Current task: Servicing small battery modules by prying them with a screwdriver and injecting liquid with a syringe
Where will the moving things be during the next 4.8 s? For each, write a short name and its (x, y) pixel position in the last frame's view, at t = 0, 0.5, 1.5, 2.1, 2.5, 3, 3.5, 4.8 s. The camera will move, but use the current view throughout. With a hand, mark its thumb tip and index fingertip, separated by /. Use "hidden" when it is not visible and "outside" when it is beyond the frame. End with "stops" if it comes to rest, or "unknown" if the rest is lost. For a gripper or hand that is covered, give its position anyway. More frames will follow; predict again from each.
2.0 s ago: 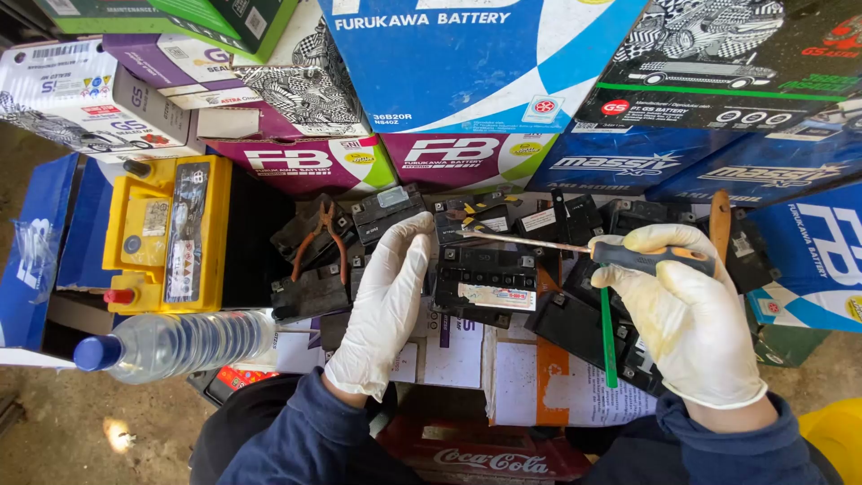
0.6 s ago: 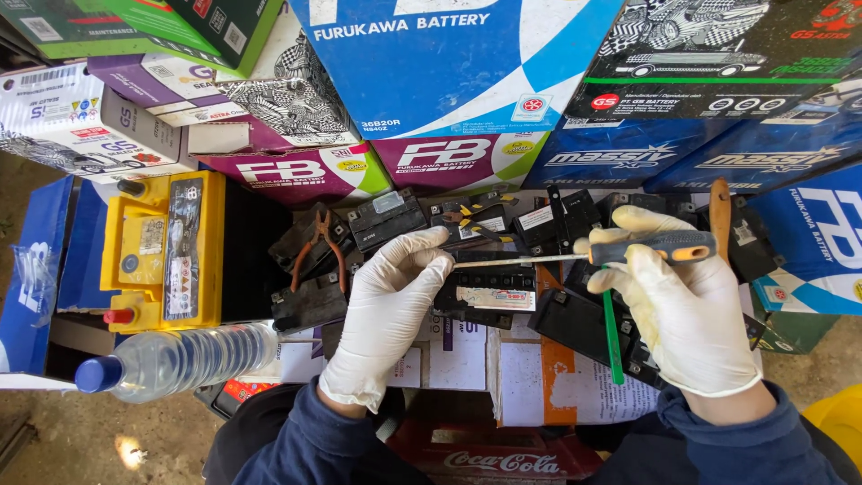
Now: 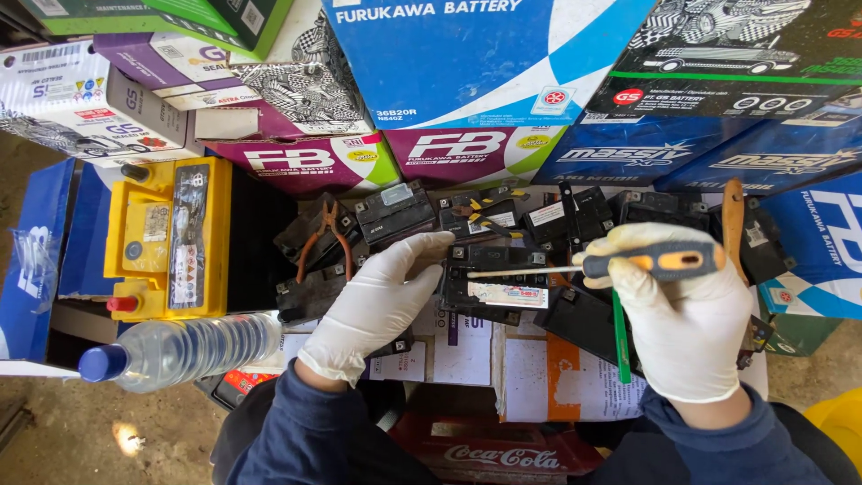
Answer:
screwdriver with gray and orange handle: (595, 267) (552, 225) (510, 233) (540, 195) (554, 196) (560, 216) (562, 224) (613, 249)
left hand: (437, 270)/(452, 239) (442, 262)/(459, 241) (446, 263)/(461, 238) (453, 272)/(461, 237) (455, 271)/(463, 236) (453, 268)/(465, 233) (458, 263)/(467, 243) (384, 271)/(380, 270)
right hand: (614, 266)/(618, 240) (538, 222)/(549, 194) (485, 260)/(559, 147) (535, 198)/(584, 105) (570, 173)/(616, 109) (588, 191)/(616, 160) (596, 196)/(619, 179) (660, 225)/(689, 196)

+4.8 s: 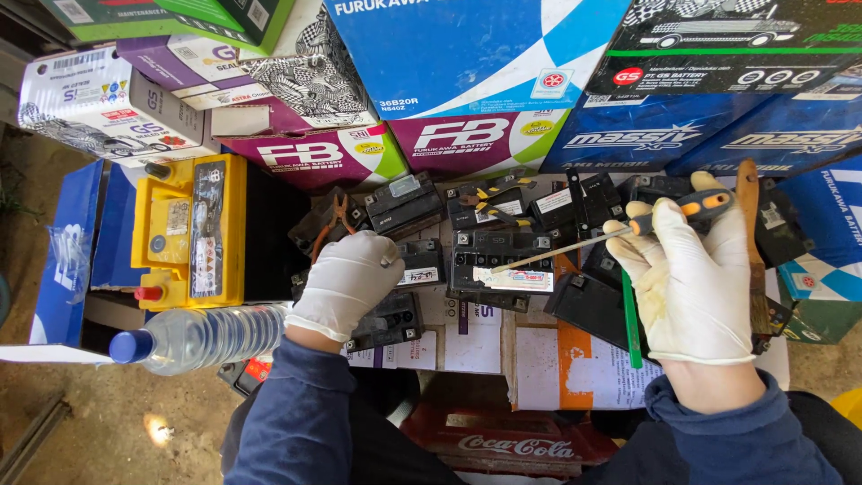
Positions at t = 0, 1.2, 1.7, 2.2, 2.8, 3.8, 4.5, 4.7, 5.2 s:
screwdriver with gray and orange handle: (617, 233) (612, 228) (622, 218) (614, 220) (600, 223) (587, 193) (583, 210) stops
left hand: (395, 263)/(391, 262) (401, 257)/(398, 255) (404, 222)/(421, 207) (468, 248)/(479, 209) (469, 256)/(485, 216) (472, 260)/(482, 217) (472, 255)/(485, 216) (472, 252)/(486, 217) (476, 250)/(489, 238)
right hand: (663, 208)/(693, 178) (651, 205)/(684, 168) (661, 201)/(712, 154) (636, 209)/(715, 152) (609, 217)/(692, 163) (608, 174)/(664, 110) (616, 180)/(647, 150) (617, 183)/(647, 155) (620, 185)/(641, 167)

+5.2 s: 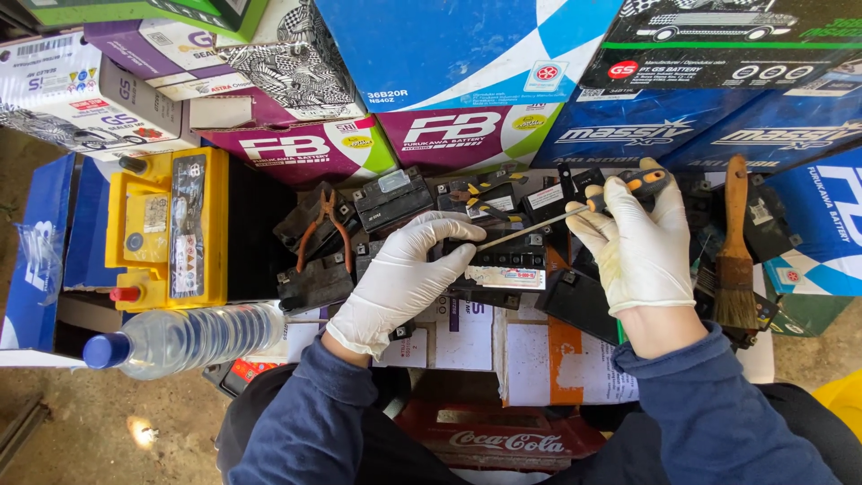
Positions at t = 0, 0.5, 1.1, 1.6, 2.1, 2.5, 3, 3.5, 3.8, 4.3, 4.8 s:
screwdriver with gray and orange handle: (576, 212) (577, 210) (586, 212) (584, 212) (589, 211) (590, 212) (620, 204) (621, 225) (596, 242) (609, 206) (604, 210)
left hand: (470, 249)/(483, 238) (472, 239)/(478, 234) (378, 240)/(383, 238) (373, 266)/(381, 267) (373, 258)/(381, 263) (373, 254)/(381, 251) (397, 219)/(401, 205) (448, 243)/(477, 212) (431, 253)/(465, 204) (443, 266)/(474, 215) (467, 257)/(484, 221)
right hand: (615, 183)/(635, 165) (619, 180)/(648, 166) (633, 184)/(659, 160) (627, 184)/(656, 158) (631, 183)/(660, 154) (631, 183)/(661, 154) (663, 176)/(710, 124) (631, 213)/(732, 146) (587, 245)/(692, 185) (640, 186)/(702, 132) (636, 184)/(690, 142)

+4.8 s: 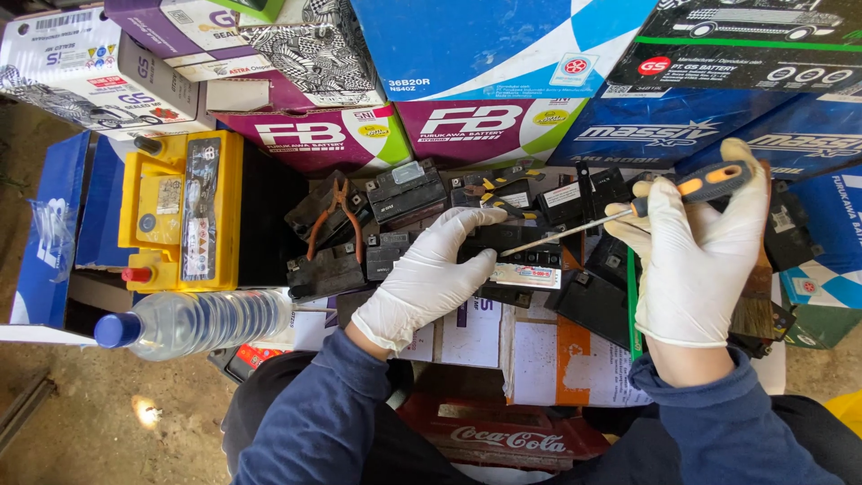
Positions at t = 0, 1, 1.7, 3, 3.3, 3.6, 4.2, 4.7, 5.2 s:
screwdriver with gray and orange handle: (629, 212) (614, 266) (611, 257) (619, 251) (618, 250) (618, 249) (628, 250) (686, 251) (680, 264)
left hand: (484, 254)/(502, 218) (489, 248)/(506, 216) (504, 235)/(510, 230) (385, 259)/(387, 251) (384, 260)/(387, 250) (381, 255)/(388, 250) (385, 249)/(390, 226) (474, 269)/(470, 232) (523, 304)/(518, 226)
right hand: (665, 187)/(725, 145) (660, 259)/(675, 251) (659, 247)/(673, 252) (672, 242)/(684, 240) (672, 240)/(682, 235) (672, 240)/(685, 233) (683, 237)/(695, 231) (736, 236)/(776, 202) (712, 256)/(763, 221)

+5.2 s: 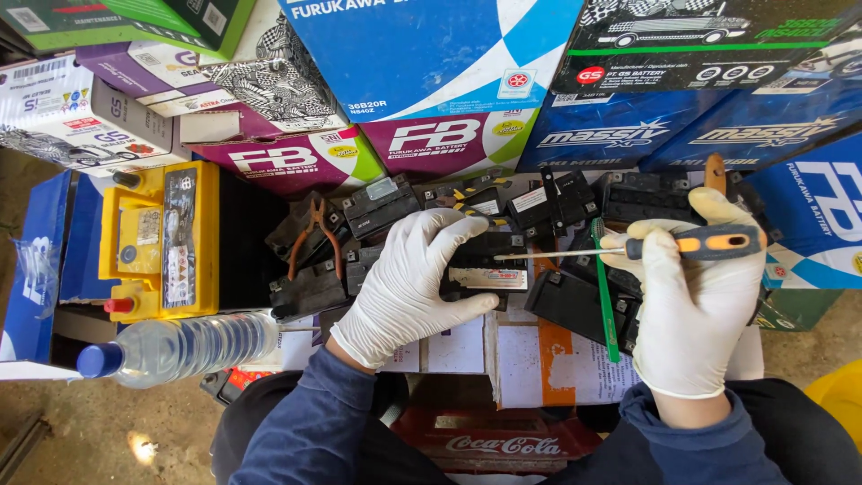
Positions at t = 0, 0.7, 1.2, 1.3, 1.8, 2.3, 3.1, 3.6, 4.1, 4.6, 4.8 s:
screwdriver with gray and orange handle: (630, 249) (614, 269) (620, 284) (617, 291) (599, 319) (610, 289) (616, 245) (614, 248) (613, 239) (600, 242) (604, 242)
small black battery with white and red label: (485, 263) (478, 262) (481, 277) (479, 278) (479, 278) (480, 283) (480, 270) (485, 267) stops
left hand: (493, 301)/(481, 226) (455, 295)/(451, 223) (450, 301)/(450, 239) (450, 298)/(450, 239) (454, 296)/(449, 238) (453, 286)/(450, 244) (458, 310)/(450, 239) (480, 294)/(475, 266) (488, 295)/(488, 272) (488, 282)/(486, 270) (487, 279)/(486, 265)
right hand: (658, 240)/(698, 204) (627, 263)/(679, 228) (634, 278)/(685, 240) (630, 286)/(681, 252) (598, 321)/(649, 284) (624, 274)/(665, 243) (651, 232)/(678, 193) (644, 235)/(680, 192) (652, 216)/(672, 184) (645, 217)/(653, 202) (652, 214)/(665, 194)

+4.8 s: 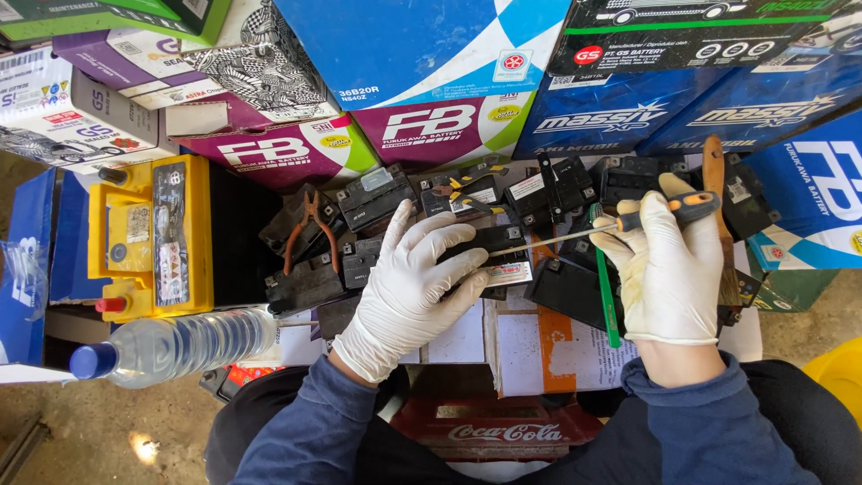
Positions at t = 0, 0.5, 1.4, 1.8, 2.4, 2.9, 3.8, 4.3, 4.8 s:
left hand: (485, 270)/(484, 256) (479, 265)/(482, 257) (479, 257)/(477, 267) (446, 253)/(443, 259) (347, 273)/(349, 264) (348, 269)/(354, 261) (348, 270)/(355, 257) (351, 272)/(357, 256) (352, 276)/(355, 250)

